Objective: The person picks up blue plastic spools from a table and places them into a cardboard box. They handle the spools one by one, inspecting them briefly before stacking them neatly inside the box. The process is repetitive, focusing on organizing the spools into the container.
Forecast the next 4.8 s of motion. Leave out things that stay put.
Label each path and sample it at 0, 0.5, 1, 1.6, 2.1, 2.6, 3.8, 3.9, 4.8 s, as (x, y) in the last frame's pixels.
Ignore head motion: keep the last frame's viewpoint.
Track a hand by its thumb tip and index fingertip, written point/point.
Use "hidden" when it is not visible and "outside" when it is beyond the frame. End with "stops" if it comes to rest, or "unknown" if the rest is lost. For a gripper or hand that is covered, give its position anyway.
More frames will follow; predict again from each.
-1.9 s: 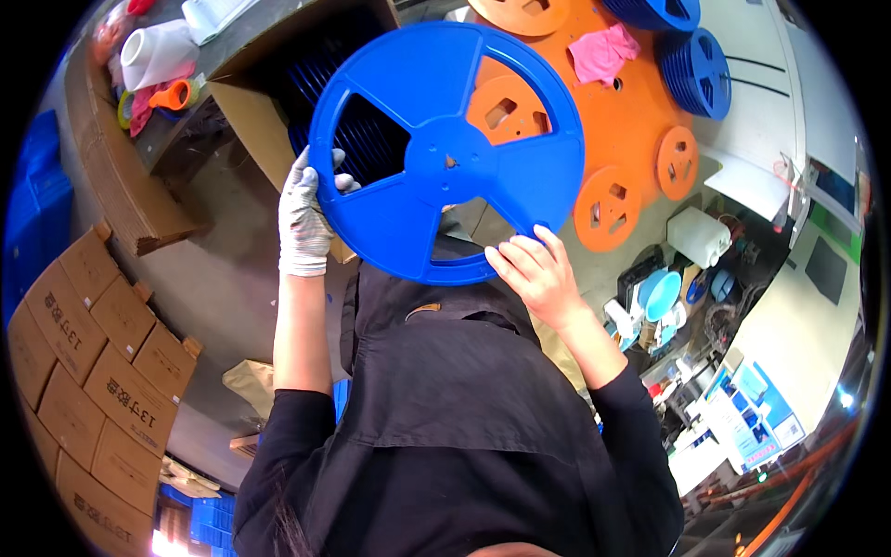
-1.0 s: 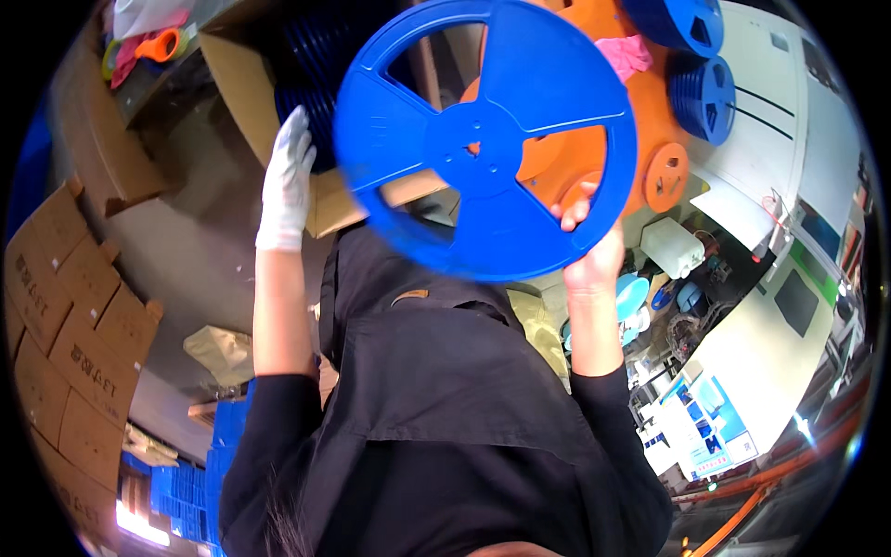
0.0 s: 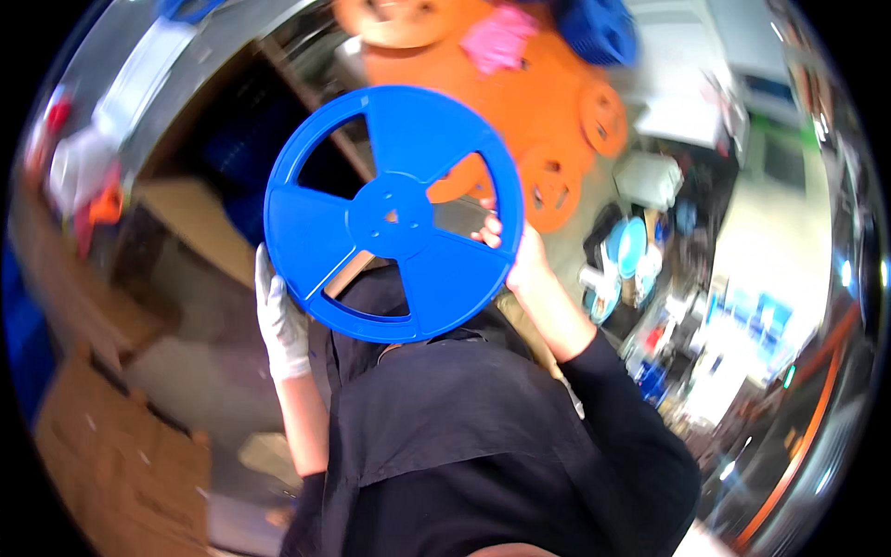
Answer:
blue plastic spool: (393, 216) (563, 392) (487, 471) (449, 452) (433, 437) hidden hidden hidden hidden
pale yellow woven sack: hidden (418, 416) (418, 416) (435, 419) (423, 420) (438, 406) hidden hidden hidden
left hand: (276, 274)/(264, 245) (338, 221)/(337, 207) (435, 340)/(436, 327) (422, 425)/(425, 424) (416, 413)/(414, 410) (425, 412)/(429, 410) (331, 305)/(318, 294) (351, 314)/(338, 306) (359, 279)/(351, 273)
right hand: (511, 202)/(486, 204) (576, 419)/(563, 410) (486, 486)/(476, 483) (461, 461)/(452, 460) (437, 443)/(432, 446) (393, 432)/(404, 428) (493, 50)/(505, 26) (516, 14)/outside (523, 28)/(515, 17)

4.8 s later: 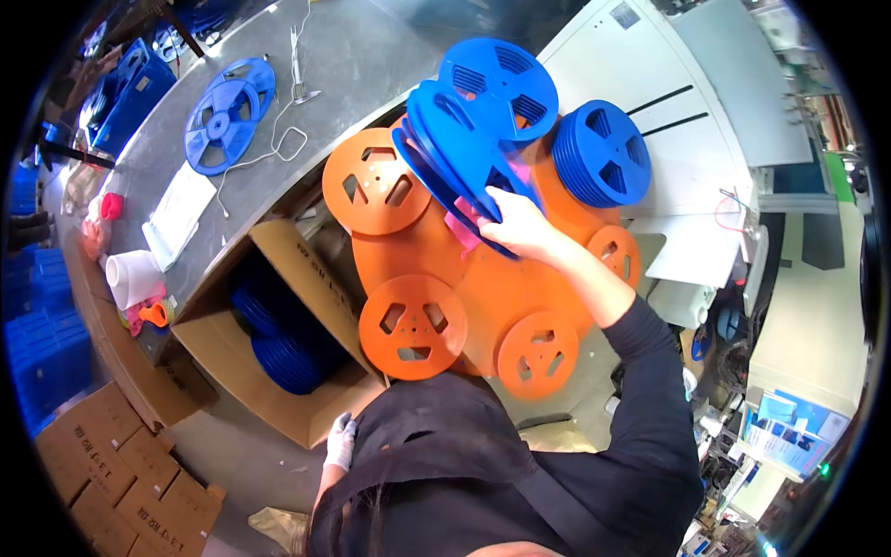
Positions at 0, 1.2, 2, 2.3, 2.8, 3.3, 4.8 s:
blue plastic spool: hidden (368, 373) (239, 417) (249, 437) (256, 443) (217, 447) (265, 427)
bunch of blue plastic spools: (464, 160) (369, 382) (346, 435) (381, 424) (415, 384) (400, 392) (417, 441)
left hand: (353, 420)/(350, 412) (277, 399)/(273, 383) (248, 450)/(278, 401) (245, 464)/(274, 430) (253, 467)/(282, 431) (223, 480)/(237, 446) (262, 458)/(305, 424)
right hand: (482, 221)/(477, 204) (506, 411)/(475, 416) (412, 481)/(401, 442) (444, 467)/(432, 427) (497, 449)/(481, 396) (529, 447)/(496, 427) (472, 498)/(462, 439)

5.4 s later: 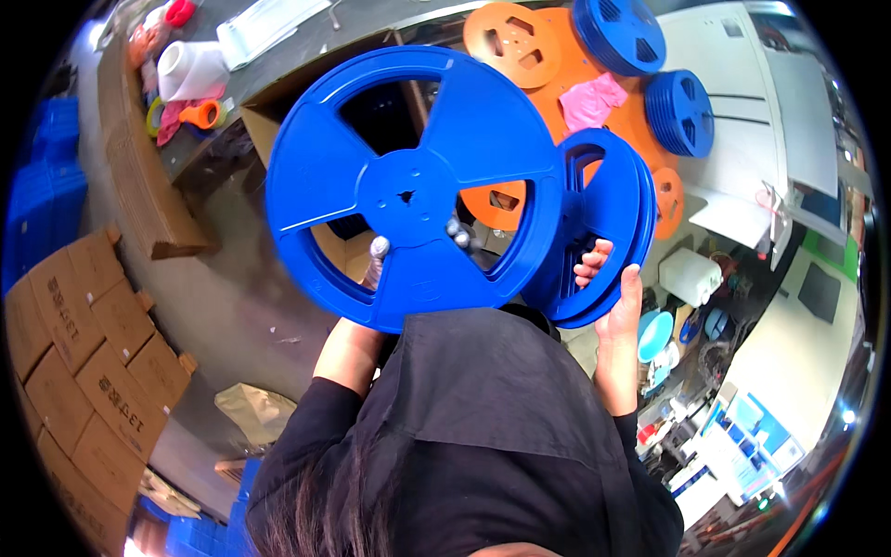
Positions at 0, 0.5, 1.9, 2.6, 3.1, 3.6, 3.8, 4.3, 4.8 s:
bunch of blue plastic spools: (596, 227) (571, 211) (517, 211) (544, 185) (554, 191) (556, 186) (552, 193) (541, 200) (544, 215)
blue plastic spool: hidden hidden hidden (543, 183) (556, 194) (558, 185) (552, 193) (537, 204) (547, 218)
right hand: (640, 265)/(603, 242) (614, 228)/(587, 222) (558, 249)/(541, 246) (659, 250)/(622, 226) (649, 266)/(637, 248) (651, 261)/(641, 241) (656, 266)/(637, 248) (645, 274)/(624, 256) (643, 278)/(630, 271)

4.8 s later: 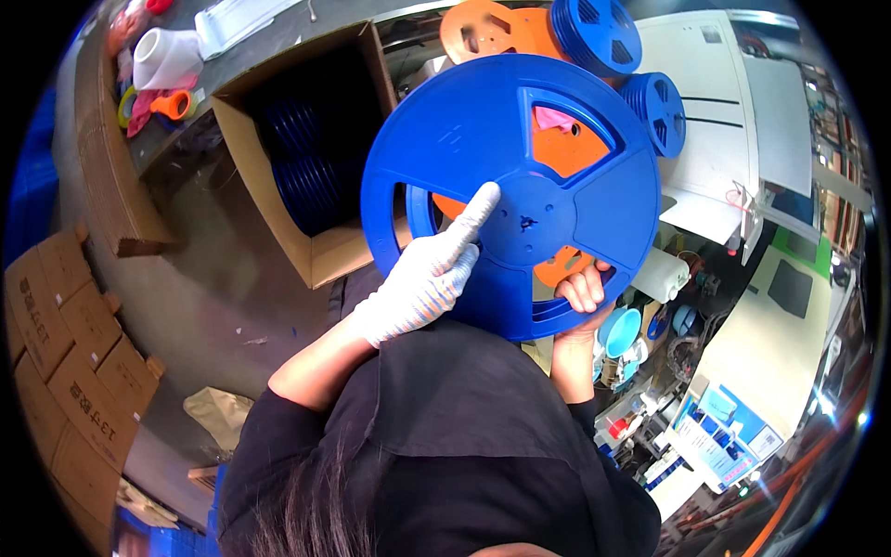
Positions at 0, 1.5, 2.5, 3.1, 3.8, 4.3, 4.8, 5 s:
bunch of blue plastic spools: (515, 206) (544, 238) (538, 197) (521, 181) (436, 149) (375, 181) (368, 189) (369, 188)
blue plastic spool: (518, 209) (358, 194) (281, 197) (267, 199) (379, 146) (375, 183) (368, 192) (369, 190)
left hand: (466, 255)/(490, 193) (333, 237)/(396, 195) (244, 244)/(298, 179) (262, 234)/(312, 179) (405, 210)/(439, 175) (339, 231)/(401, 190) (331, 231)/(388, 201) (336, 223)/(391, 196)
right hand: (616, 269)/(603, 262) (595, 263)/(559, 256) (629, 264)/(607, 266) (613, 242)/(599, 252) (493, 241)/(480, 230) (549, 262)/(558, 191) (625, 497)/(472, 530) (621, 481)/(462, 509)

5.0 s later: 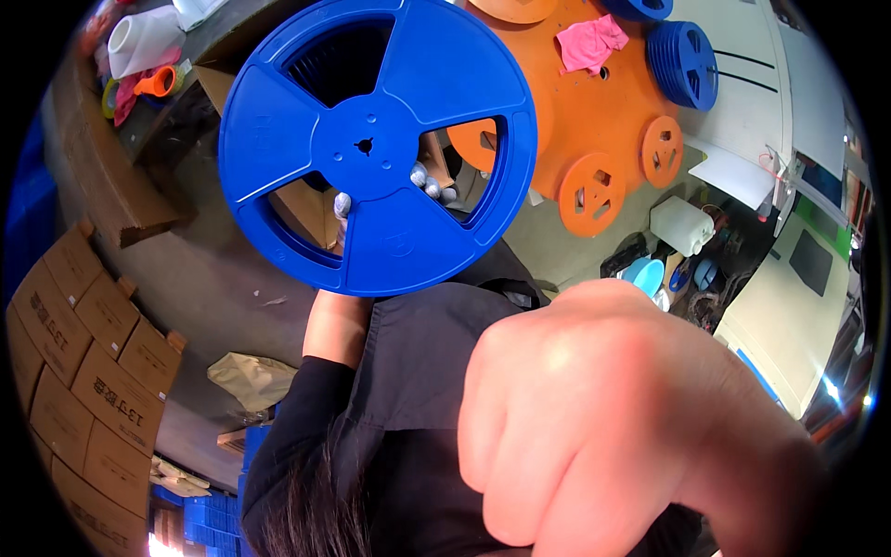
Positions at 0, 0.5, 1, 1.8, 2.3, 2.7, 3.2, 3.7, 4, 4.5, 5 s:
bunch of blue plastic spools: (373, 143) (347, 149) (279, 169) (273, 122) hidden hidden hidden hidden hidden hidden hidden
blue plastic spool: (373, 146) (348, 152) (266, 181) (263, 129) hidden hidden hidden hidden hidden hidden hidden
stack of blue plastic spools: outside outside outside outside outside outside outside outside outside (525, 103) (523, 101)
blue plastic spool: hidden hidden hidden hidden hidden hidden outside outside outside (535, 103) (538, 98)
left hand: (338, 189)/(400, 150) (327, 185)/(384, 148) (294, 168)/(285, 155) (257, 118)/(270, 109) (336, 198)/(342, 198) (336, 200)/(345, 196) (380, 220)/(374, 220) (382, 213)/(376, 213) (375, 215)/(370, 213) (315, 234)/(311, 228) (329, 228)/(326, 221)
right hand: (670, 542)/outside (782, 257)/(697, 269) (514, 197)/(490, 207) (496, 195)/(478, 201) (494, 168)/(478, 175) (552, 66)/(547, 68) outside outside (574, 29)/(576, 15) (484, 167)/(493, 149) (499, 167)/(507, 145)

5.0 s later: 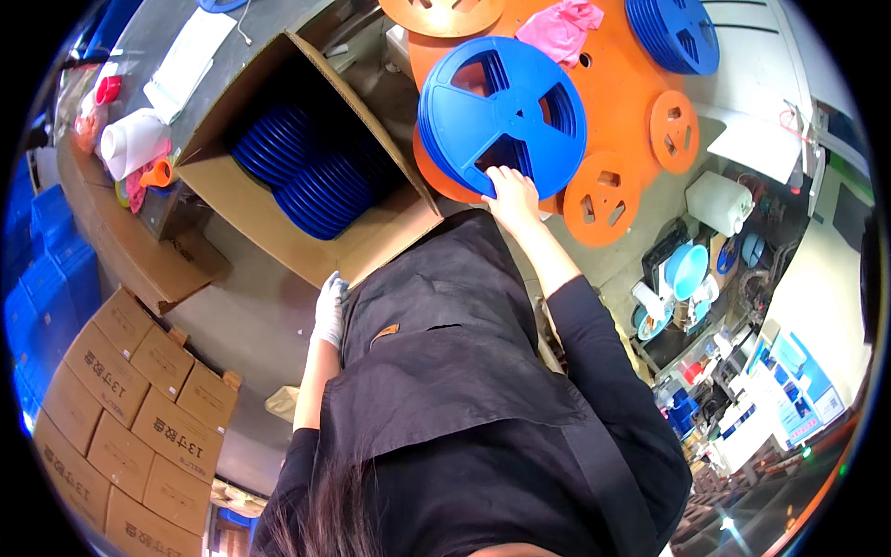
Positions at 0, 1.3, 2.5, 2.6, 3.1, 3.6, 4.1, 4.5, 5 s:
stack of blue plastic spools: (504, 118) (501, 143) (550, 174) (560, 168) (551, 163) (532, 158) (520, 125) (493, 106) (528, 102)
blue plastic spool: (512, 114) (486, 153) (248, 260) (248, 262) (236, 229) (195, 259) (192, 258) (219, 230) (260, 222)
left hand: (338, 280)/(338, 272) (284, 229)/(291, 208) (241, 309)/(297, 237) (239, 311)/(300, 240) (218, 257)/(286, 196) (186, 310)/(231, 217) (190, 304)/(228, 218) (234, 255)/(262, 201) (276, 259)/(322, 189)
right hand: (487, 198)/(489, 174) (657, 229)/(639, 225) (621, 267)/(573, 224) (637, 255)/(590, 216) (658, 230)/(606, 192) (695, 269)/(646, 229) (673, 221)/(652, 197) (685, 217)/(614, 159) (527, 301)/(508, 204)

